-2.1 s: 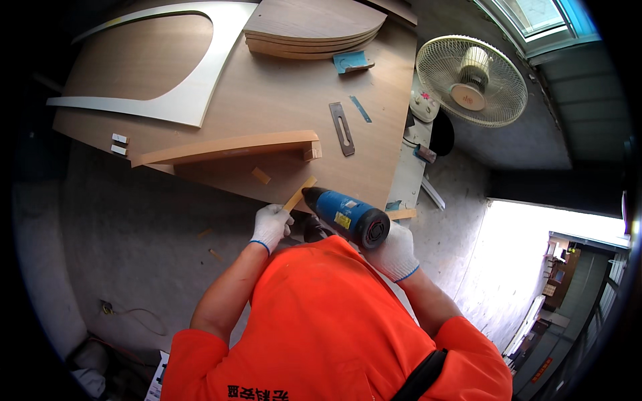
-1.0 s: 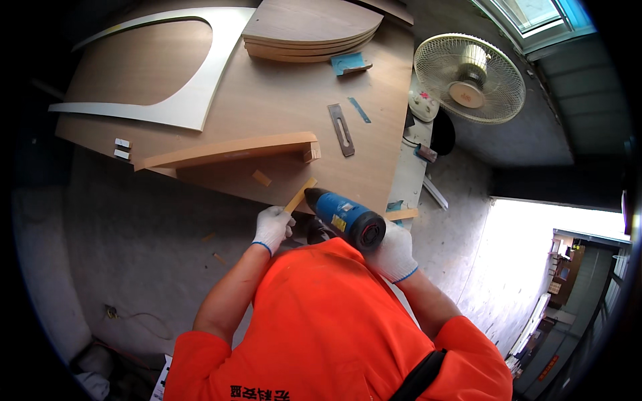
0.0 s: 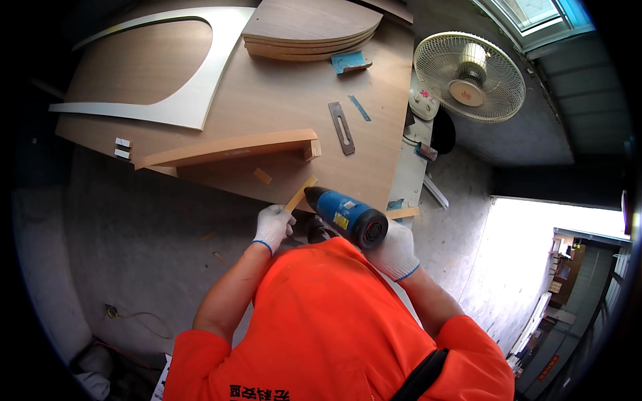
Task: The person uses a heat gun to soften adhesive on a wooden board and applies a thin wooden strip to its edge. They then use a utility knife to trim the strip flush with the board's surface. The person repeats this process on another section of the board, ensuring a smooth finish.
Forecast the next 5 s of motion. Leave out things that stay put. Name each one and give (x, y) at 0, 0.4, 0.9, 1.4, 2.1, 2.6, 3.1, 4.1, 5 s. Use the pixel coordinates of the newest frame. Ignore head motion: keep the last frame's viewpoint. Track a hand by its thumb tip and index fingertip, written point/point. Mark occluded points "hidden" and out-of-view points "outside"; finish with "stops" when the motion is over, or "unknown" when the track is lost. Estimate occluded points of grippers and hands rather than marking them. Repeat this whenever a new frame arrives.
blue heat gun: (345, 215) (345, 217) (352, 208) (348, 212) (345, 213) (351, 207) (351, 210) (395, 209) (395, 132)
short wood veneer strip: (300, 195) (300, 195) (299, 196) (299, 195) (299, 195) (299, 195) (298, 196) (291, 196) (331, 192)
left hand: (288, 213)/(291, 218) (288, 213)/(291, 218) (288, 214)/(291, 217) (288, 213)/(291, 217) (288, 213)/(291, 218) (288, 214)/(291, 218) (287, 214)/(291, 217) (280, 216)/(283, 218) (318, 222)/(327, 222)
right hand: (360, 236)/(364, 223) (362, 237)/(365, 224) (364, 231)/(368, 221) (364, 234)/(368, 223) (362, 235)/(365, 223) (364, 231)/(368, 219) (363, 234)/(367, 223) (399, 227)/(401, 222) (356, 199)/(345, 191)

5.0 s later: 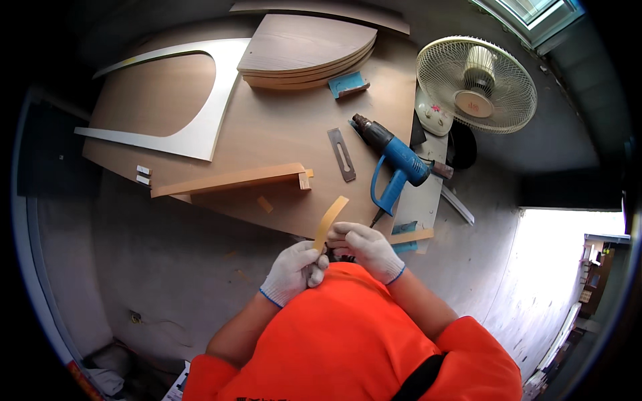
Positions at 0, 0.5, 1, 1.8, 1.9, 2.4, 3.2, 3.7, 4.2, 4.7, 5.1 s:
short wood veneer strip: (326, 222) (338, 197) (315, 202) (313, 201) (312, 200) (311, 200) (309, 195) (310, 193) (310, 192) (310, 190) (308, 184)
left hand: (313, 250)/(322, 251) (284, 237)/(293, 225) (298, 186)/(297, 162) (308, 184)/(305, 167) (308, 183)/(304, 167) (308, 183)/(304, 168) (307, 176)/(304, 169) (305, 175)/(304, 169) (307, 175)/(303, 169) (303, 171)/(303, 167) (295, 180)/(299, 166)
right hand: (351, 228)/(344, 219) (323, 211)/(326, 207) (309, 215)/(320, 219) (305, 216)/(318, 222) (305, 215)/(318, 223) (302, 210)/(316, 226) (302, 197)/(320, 185) (305, 193)/(313, 187) (304, 192)/(312, 194) (304, 190)/(314, 193) (310, 187)/(315, 190)

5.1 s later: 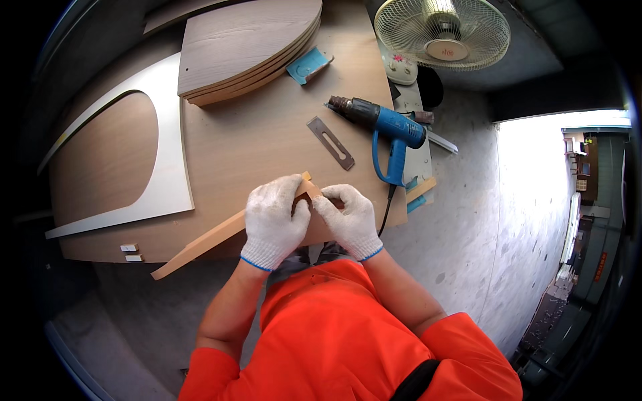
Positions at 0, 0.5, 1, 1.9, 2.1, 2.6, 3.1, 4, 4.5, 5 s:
short wood veneer strip: (315, 195) (313, 193) (312, 192) (309, 193) (318, 196) (324, 205) (313, 189) (314, 189) (315, 188) hidden
slotted metal blade: (331, 143) (331, 143) (331, 143) (331, 143) (330, 140) (328, 143) (329, 209) (318, 196) (331, 183) (327, 179)
left hand: (301, 199)/(299, 181) (306, 199)/(300, 184) (305, 197)/(301, 183) (310, 204)/(302, 181) (325, 203)/(302, 178) (315, 186)/(300, 183) (304, 203)/(298, 175) (310, 206)/(305, 180) (321, 205)/(305, 183) (319, 200)/(306, 183)
right hand: (318, 198)/(322, 197) (318, 194)/(323, 202) (316, 190)/(322, 201) (317, 177)/(320, 190) (328, 153)/(339, 153) (326, 152)/(335, 144) (326, 213)/(337, 184) (323, 211)/(329, 183) (317, 190)/(323, 189) (312, 181)/(320, 185)

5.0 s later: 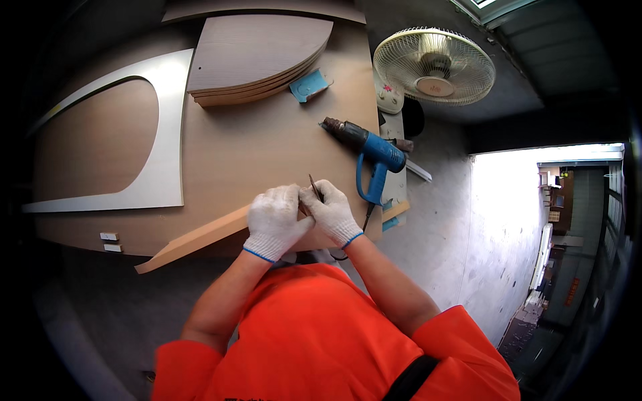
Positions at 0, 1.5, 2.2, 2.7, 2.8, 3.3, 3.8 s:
short wood veneer strip: hidden (298, 195) (298, 192) (300, 198) (301, 199) (308, 207) (284, 195)
slotted metal blade: (317, 191) (320, 199) (319, 197) (323, 196) (320, 192) (326, 213) (310, 203)
curved wooden board with veneered edge: (223, 228) (222, 227) (220, 228) (220, 231) (220, 229) (224, 230) (207, 228)
left hand: (307, 211)/(297, 193) (291, 194)/(288, 183) (295, 203)/(291, 184) (304, 211)/(295, 189) (305, 209)/(296, 190) (304, 194)/(296, 191) (277, 200)/(273, 183)
right hand: (302, 192)/(308, 197) (301, 202)/(306, 205) (302, 193)/(307, 203) (304, 193)/(306, 200) (302, 190)/(305, 197) (303, 212)/(308, 206) (290, 210)/(300, 200)

